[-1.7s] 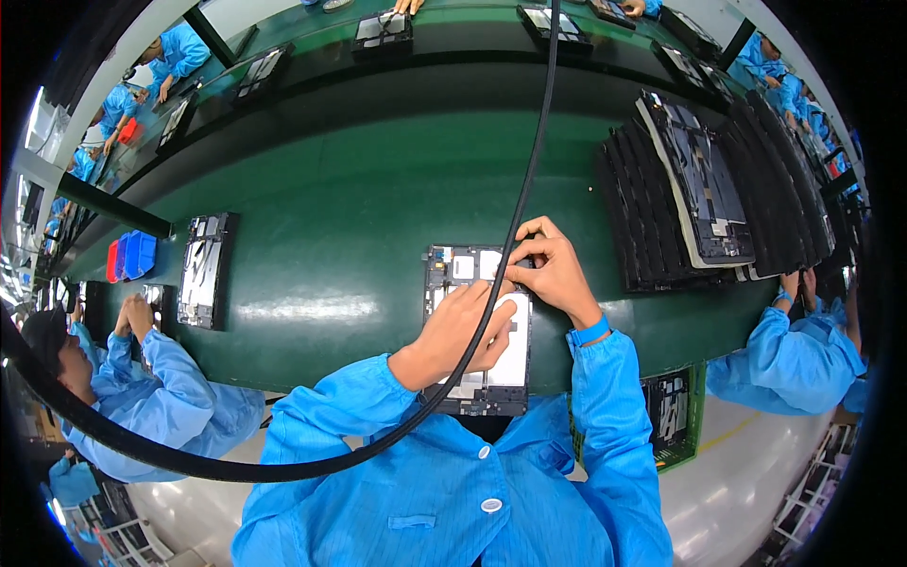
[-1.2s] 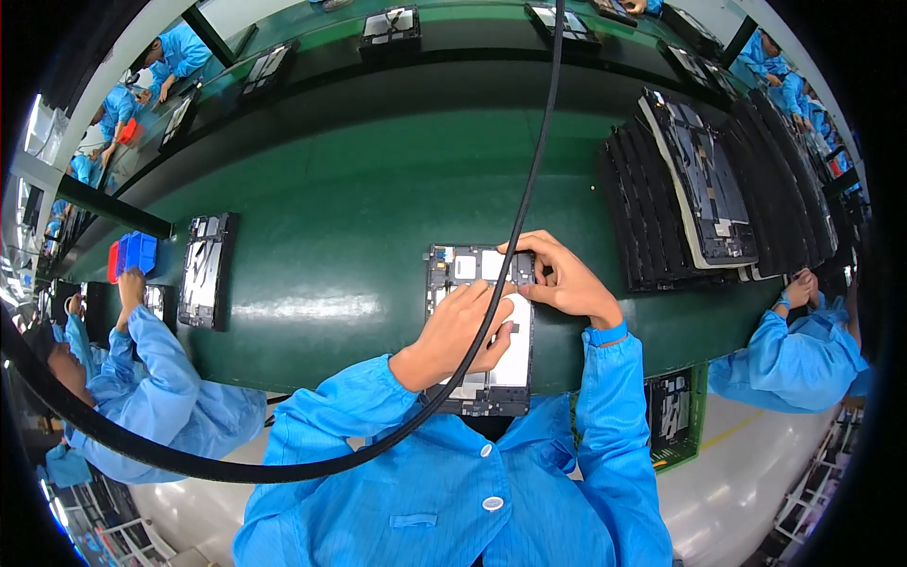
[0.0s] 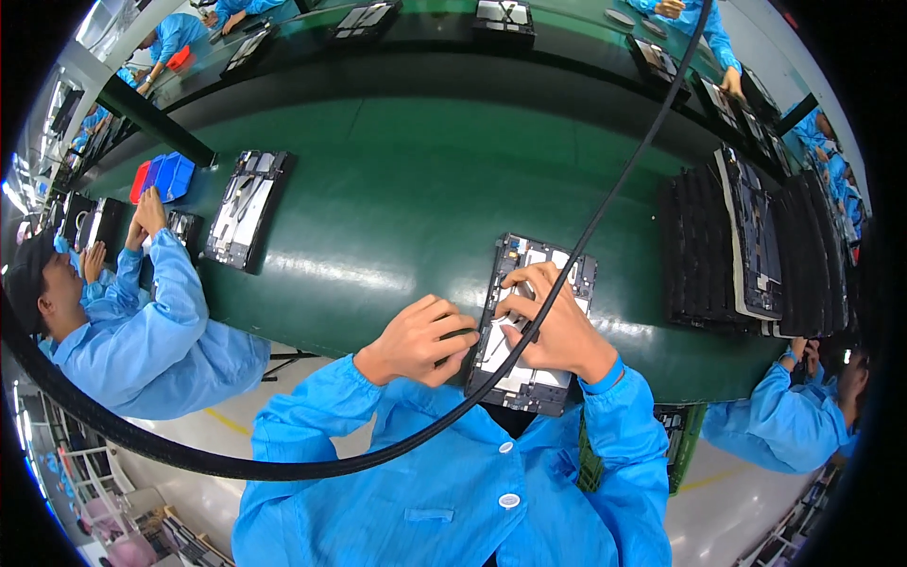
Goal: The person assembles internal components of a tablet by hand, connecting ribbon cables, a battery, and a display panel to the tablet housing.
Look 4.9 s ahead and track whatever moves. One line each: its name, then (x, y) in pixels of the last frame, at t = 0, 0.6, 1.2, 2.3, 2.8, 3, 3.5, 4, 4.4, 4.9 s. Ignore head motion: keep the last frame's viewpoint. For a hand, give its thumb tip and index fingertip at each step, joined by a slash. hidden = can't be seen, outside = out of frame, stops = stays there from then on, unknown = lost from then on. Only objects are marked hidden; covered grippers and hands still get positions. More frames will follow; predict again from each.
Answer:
open tablet housing with silver battery: (534, 325) (524, 330) (535, 329) (541, 329) (544, 331) (545, 329) (548, 332) (552, 330) (545, 330) (542, 330)
left hand: (456, 349)/(472, 335) (456, 363)/(478, 349) (465, 347)/(484, 336) (470, 329)/(487, 316) (464, 318)/(488, 306) (467, 316)/(487, 305) (471, 299)/(489, 288) (475, 287)/(492, 272) (476, 293)/(500, 273) (483, 286)/(497, 273)
right hand: (512, 330)/(506, 315) (514, 326)/(509, 312) (513, 306)/(506, 294) (511, 299)/(513, 292) (505, 281)/(507, 274) (506, 278)/(507, 270) (507, 269)/(506, 261) (517, 261)/(512, 254) (518, 269)/(516, 253) (516, 263)/(518, 247)

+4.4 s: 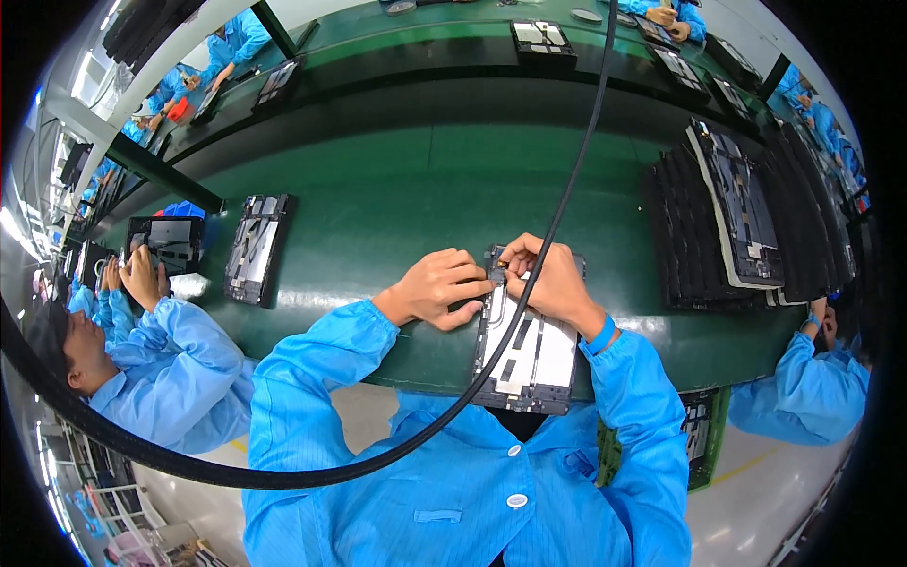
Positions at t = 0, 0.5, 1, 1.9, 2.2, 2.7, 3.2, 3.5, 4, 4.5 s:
open tablet housing with silver battery: (529, 329) (524, 328) (536, 330) (454, 119) (429, 126) stops
open tablet housing on white foam pad: (738, 203) (738, 203) (738, 203) (736, 188) (740, 182) (561, 300) (527, 327) stops
left hand: (475, 305)/(494, 283) (481, 297)/(492, 283) (491, 384)/(520, 353) (457, 180)/(443, 140) (462, 211)/(456, 164) (480, 232)/(467, 192) (482, 284)/(496, 236) (482, 296)/(503, 241) (481, 300)/(511, 243) (478, 304)/(515, 259)
right hand: (511, 276)/(508, 262) (509, 271)/(509, 256) (552, 244)/(550, 223) (749, 258)/(768, 221) (776, 263)/(772, 211) (576, 371)/(541, 342) (536, 277)/(530, 252) (525, 257)/(524, 243) (533, 249)/(539, 248) (528, 257)/(534, 254)

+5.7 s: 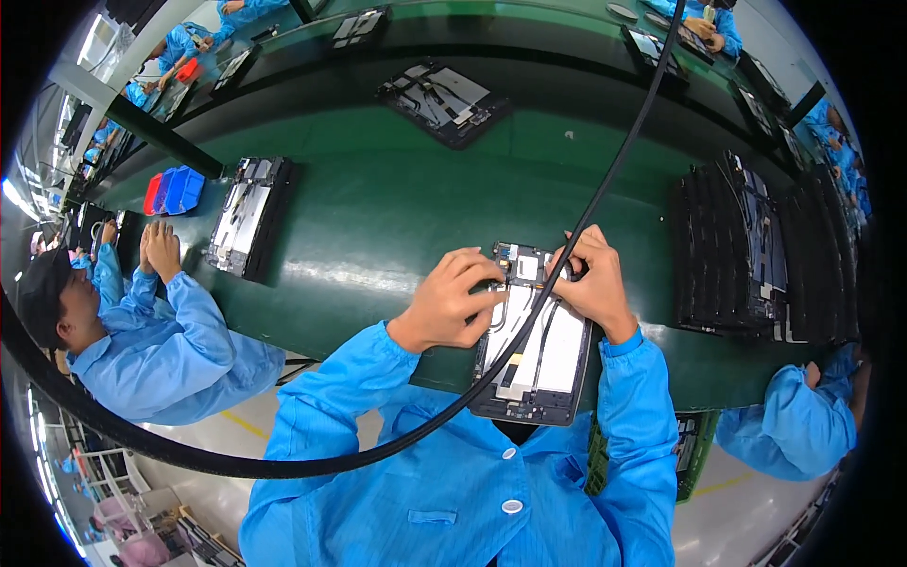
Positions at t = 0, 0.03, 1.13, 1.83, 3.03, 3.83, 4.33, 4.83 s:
left hand: (484, 305)/(505, 294) (485, 309)/(508, 298) (497, 309)/(507, 298) (491, 307)/(506, 290) (482, 304)/(492, 284) (534, 338)/(537, 325) (548, 320)/(536, 308) (547, 317)/(542, 308)
right hand: (552, 270)/(560, 267) (552, 270)/(560, 266) (553, 279)/(561, 273) (554, 285)/(561, 280) (556, 308)/(558, 299) (591, 306)/(598, 298) stops

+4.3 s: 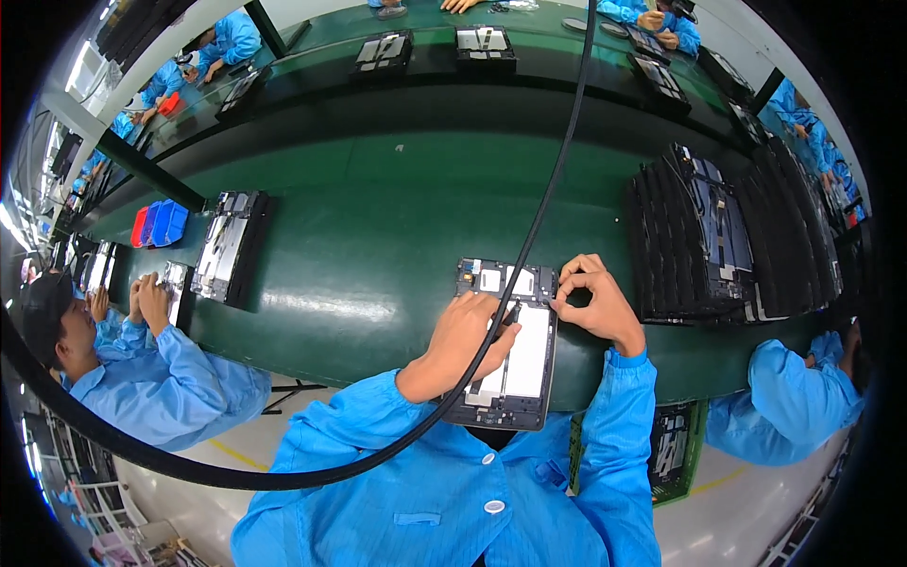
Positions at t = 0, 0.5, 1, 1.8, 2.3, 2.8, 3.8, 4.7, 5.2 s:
left hand: (511, 329)/(500, 318) (510, 326)/(504, 318) (514, 349)/(518, 331) (523, 356)/(534, 336) (517, 350)/(534, 327) (514, 351)/(530, 328) (510, 336)/(521, 326) (509, 329)/(519, 323) (511, 328)/(519, 325)
right hand: (555, 313)/(561, 303) (555, 315)/(559, 307) (552, 316)/(560, 307) (556, 318)/(559, 308) (555, 320)/(558, 311) (555, 320)/(560, 310) (528, 290)/(533, 280) (540, 309)/(531, 246) (543, 315)/(528, 249)

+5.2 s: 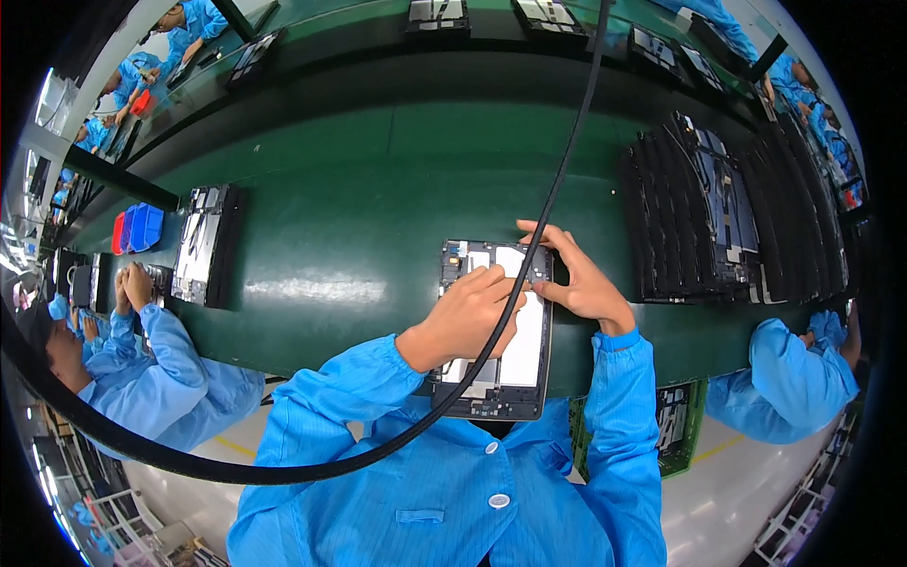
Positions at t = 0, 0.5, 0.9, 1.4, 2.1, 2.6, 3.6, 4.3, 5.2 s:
open tablet housing on white foam pad: (493, 329) (488, 332) (456, 346) (455, 349) (471, 344) (470, 343) (476, 339) stops
left hand: (504, 310)/(512, 306) (507, 312)/(521, 295) (423, 340)/(433, 333) (427, 369)/(445, 355) (431, 345)/(444, 328) (435, 337)/(448, 324) (432, 326)/(447, 307) (428, 294)/(444, 282) (426, 292)/(449, 276)
right hand: (538, 295)/(520, 225) (540, 284)/(518, 231) (509, 313)/(500, 301) (475, 332)/(469, 326) (474, 306)/(461, 291) (469, 299)/(452, 283) (461, 275)/(453, 246) (462, 263)/(455, 236) (465, 267)/(455, 227)

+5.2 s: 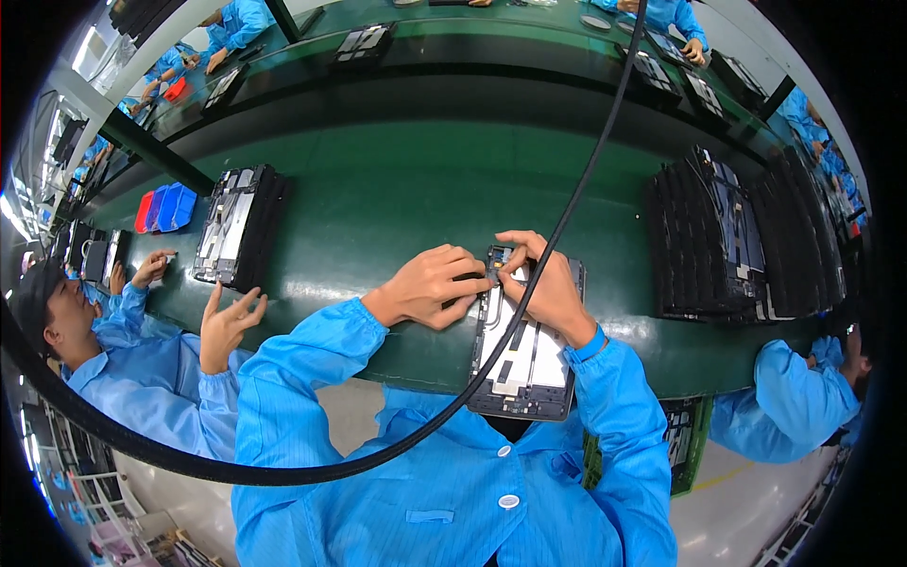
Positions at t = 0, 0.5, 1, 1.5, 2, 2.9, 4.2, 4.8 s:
open tablet housing on white foam pad: (526, 332) (592, 339) (556, 238) (470, 124) stops
open tablet housing with black ribbon cables: (734, 224) (734, 224) (734, 224) (726, 215) (578, 290) (529, 350) stops
left hand: (465, 296)/(490, 282) (479, 308)/(489, 292) (530, 308)/(548, 283) (494, 204)/(515, 190) (490, 264)/(498, 226) (486, 311)/(515, 263) stops
right hand: (504, 275)/(499, 238) (552, 273)/(550, 239) (714, 294)/(739, 260) (742, 292)/(752, 240) (594, 358)/(568, 313) (531, 279)/(538, 270) (528, 297)/(541, 293) (530, 312)/(542, 306)

